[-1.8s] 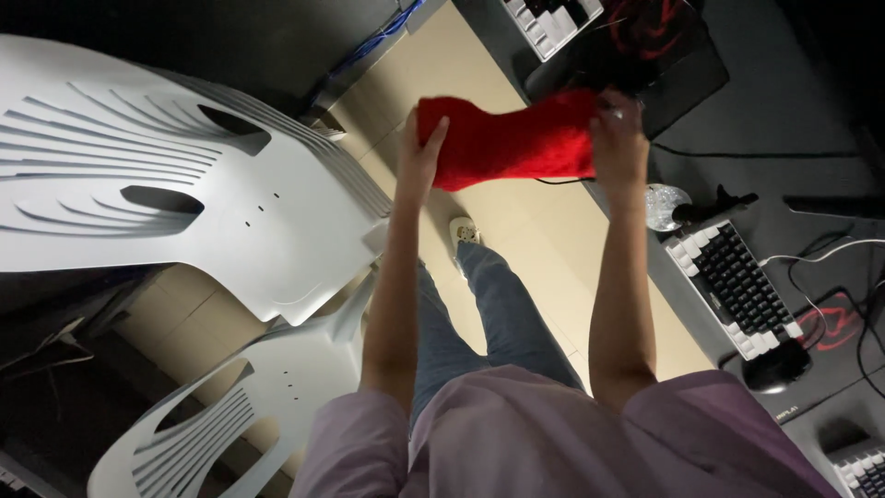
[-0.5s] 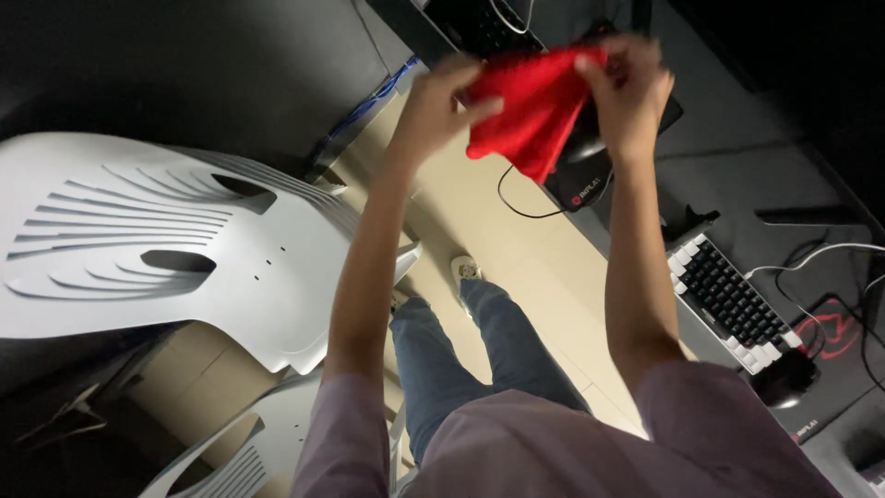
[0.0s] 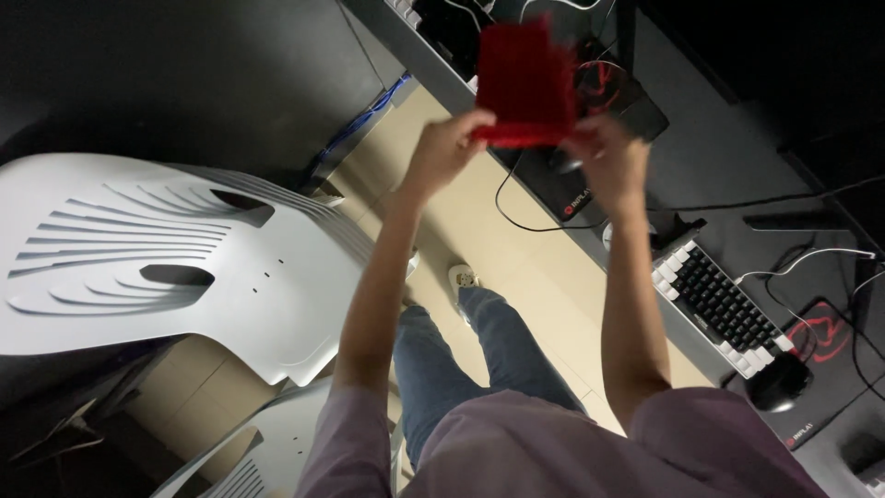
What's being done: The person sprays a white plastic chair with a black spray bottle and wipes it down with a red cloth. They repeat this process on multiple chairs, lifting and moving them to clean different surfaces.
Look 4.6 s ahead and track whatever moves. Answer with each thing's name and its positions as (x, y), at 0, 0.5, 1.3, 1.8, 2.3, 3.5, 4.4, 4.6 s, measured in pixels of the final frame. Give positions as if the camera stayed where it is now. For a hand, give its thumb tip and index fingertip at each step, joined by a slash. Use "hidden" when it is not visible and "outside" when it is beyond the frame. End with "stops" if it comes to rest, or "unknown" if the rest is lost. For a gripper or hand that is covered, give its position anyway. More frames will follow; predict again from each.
red cloth: (526, 86) (494, 75) (615, 4) stops
white plastic chair: (243, 264) (243, 264) (243, 264) (217, 227) (230, 234) (210, 283) outside outside
left hand: (484, 140)/(496, 122) (470, 92)/(443, 46) (336, 271)/(326, 261) (314, 274)/(282, 276) (301, 280)/(292, 284) (279, 305)/(250, 308) (155, 463)/(145, 466) (163, 451)/(169, 452)
right hand: (569, 140)/(578, 125) (521, 77)/(549, 31) (403, 224)/(405, 196) (405, 208)/(432, 177) (399, 224)/(425, 196) (392, 233)/(412, 208) (251, 314)/(270, 268) (231, 314)/(249, 271)

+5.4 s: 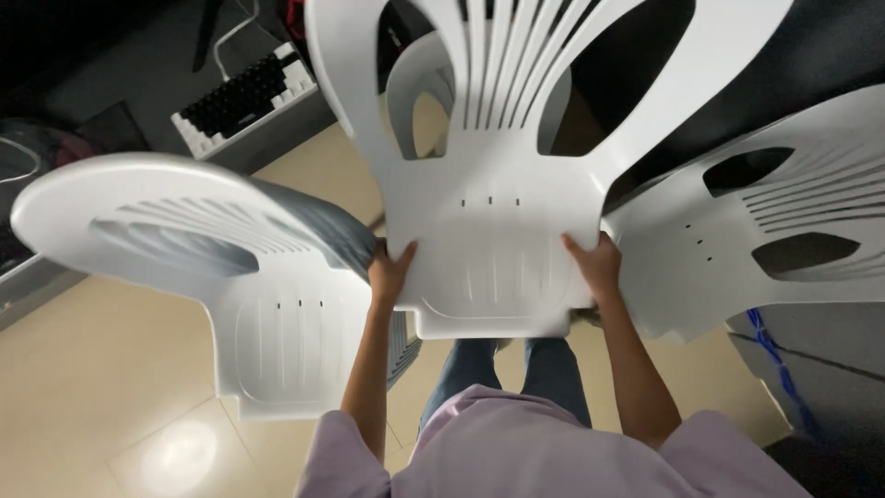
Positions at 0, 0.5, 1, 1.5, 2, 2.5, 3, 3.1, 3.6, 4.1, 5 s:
red cloth: (722, 497) (722, 497) (722, 497) (722, 497) (722, 497) (722, 497) (722, 497) (722, 497) (726, 465) (741, 493) (539, 291)
white plastic chair: (491, 166) (446, 167) (431, 173) (232, 217) stops
left hand: (415, 244)/(397, 247) (407, 234)/(392, 245) (402, 242)/(376, 238) (421, 268)/(403, 257) (467, 324)/(470, 303) (599, 424)/(609, 409) (704, 487)/(717, 471) (707, 477)/(717, 455) (728, 476)/(714, 459) outside/(736, 496) (516, 279)/(504, 254)
right hand: (563, 240)/(582, 240) (517, 194)/(530, 192) (502, 204)/(515, 200) (474, 246)/(480, 231) (499, 328)/(509, 312) (611, 438)/(623, 427) outside outside (697, 475)/(723, 488) outside/(733, 481) (525, 296)/(533, 279)

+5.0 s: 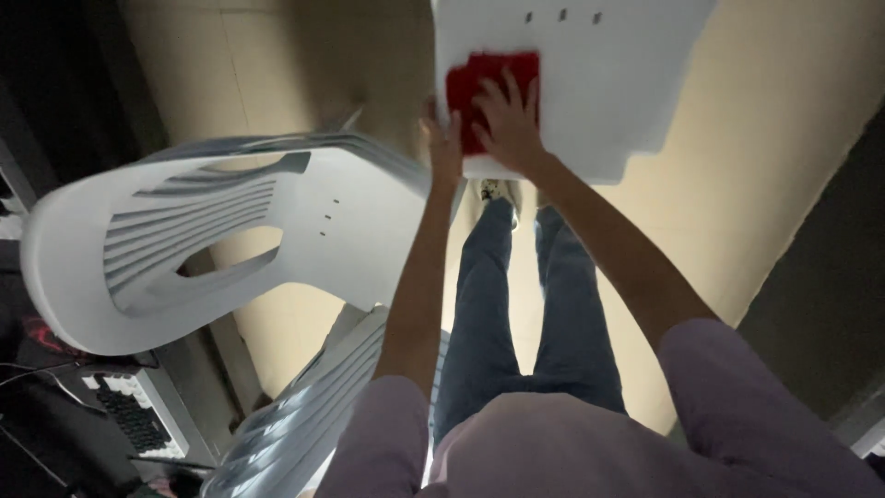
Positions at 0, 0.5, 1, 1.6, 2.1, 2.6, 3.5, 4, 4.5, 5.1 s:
red cloth: (492, 100) (479, 54) (541, 23) (585, 58) (522, 147) (598, 40) hidden hidden outside outside
left hand: (456, 112)/(428, 95) (440, 117)/(430, 92) (516, 143)/(491, 99) (503, 142)/(469, 102) (500, 143)/(465, 106) (491, 145)/(470, 108) outside unknown
right hand: (475, 124)/(476, 92) (450, 80)/(461, 38) (519, 35)/outside (556, 117)/(566, 54) (502, 195)/(495, 151) (571, 66)/(582, 22) unknown

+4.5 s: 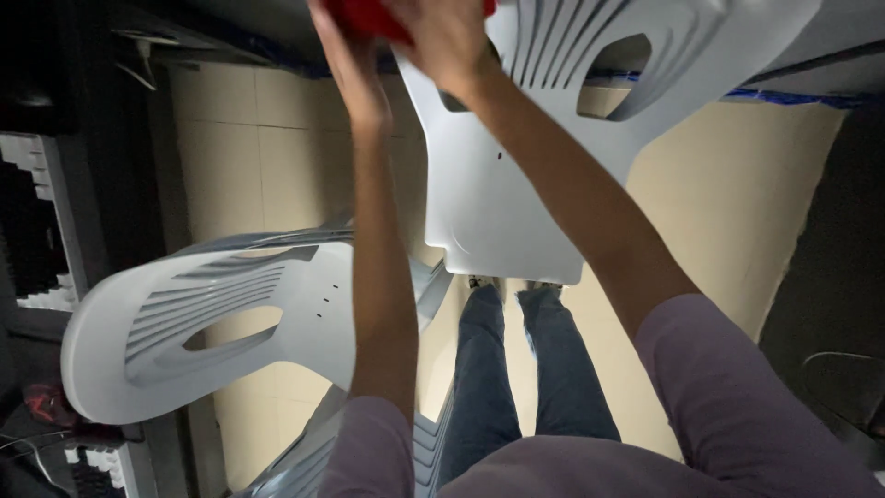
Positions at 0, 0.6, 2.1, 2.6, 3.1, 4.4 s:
red cloth: (394, 14) (420, 129) hidden hidden hidden hidden
left hand: (328, 43)/outside (414, 133)/(410, 119) (425, 37)/(431, 5) (435, 41)/outside (447, 58)/(462, 36) (522, 53)/(520, 17)
right hand: (391, 38)/outside (435, 142)/(411, 129) unknown

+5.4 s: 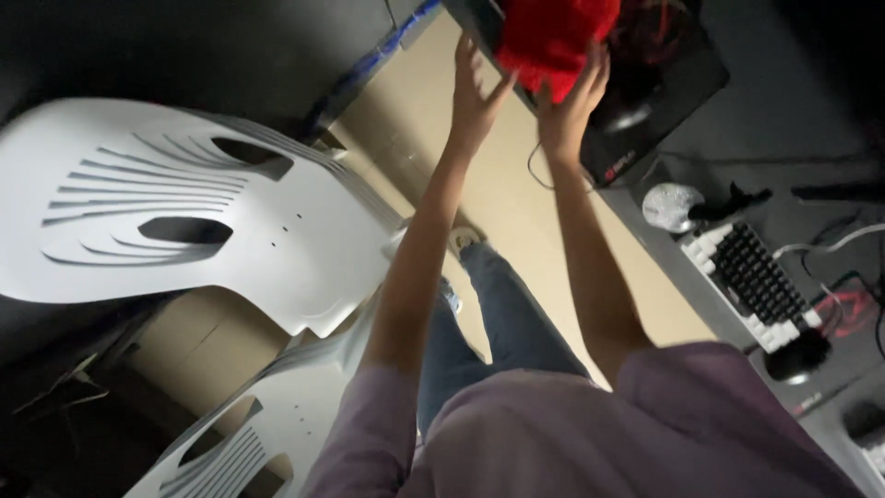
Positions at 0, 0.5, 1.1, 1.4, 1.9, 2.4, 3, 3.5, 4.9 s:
red cloth: (556, 39) (467, 171) stops
white plastic chair: (263, 217) (263, 217) (290, 159) (300, 167) (301, 177) (295, 183) (276, 182) (255, 210) (27, 454)
left hand: (515, 81)/(467, 31) (372, 188)/(363, 174) (310, 243)/(278, 258) (315, 245)/(287, 251) (323, 252)/(297, 258) (323, 253)/(301, 260) (310, 254)/(282, 259) (299, 276)/(278, 285) (213, 398)/(224, 403)
right hand: (540, 82)/(590, 51) (384, 190)/(373, 163) (393, 167)/(413, 140) (398, 171)/(421, 155) (397, 177)/(412, 163) (391, 180)/(410, 162) (379, 175)/(399, 152) (374, 199)/(398, 178) (141, 292)/(147, 259)

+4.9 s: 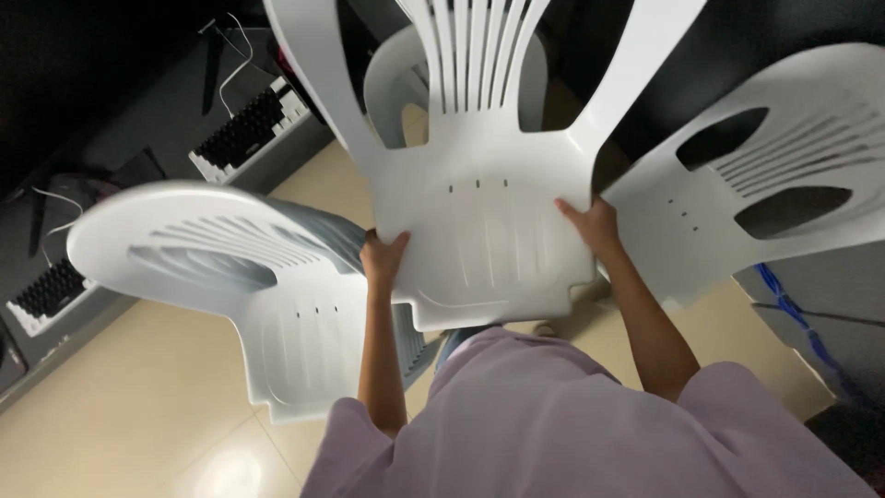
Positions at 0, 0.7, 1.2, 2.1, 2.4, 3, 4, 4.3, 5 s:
red cloth: outside outside outside outside outside outside (828, 318) (754, 244) (734, 209)
white plastic chair: (474, 148) (443, 142) (437, 130) (430, 189) stops
left hand: (407, 233)/(383, 230) (407, 217)/(386, 226) (424, 207)/(409, 205) (565, 265)/(565, 259) (622, 316)/(624, 314) (770, 388)/(764, 379) (624, 271)/(615, 265) (595, 242)/(587, 226) (598, 242)/(586, 217)
right hand: (557, 201)/(572, 197) (512, 172)/(523, 176) (510, 168)/(521, 165) (592, 293)/(604, 285) (655, 342)/(667, 338) (764, 375)/(781, 396) (673, 305)/(676, 296) (615, 269)/(630, 257) (599, 233)/(626, 219)

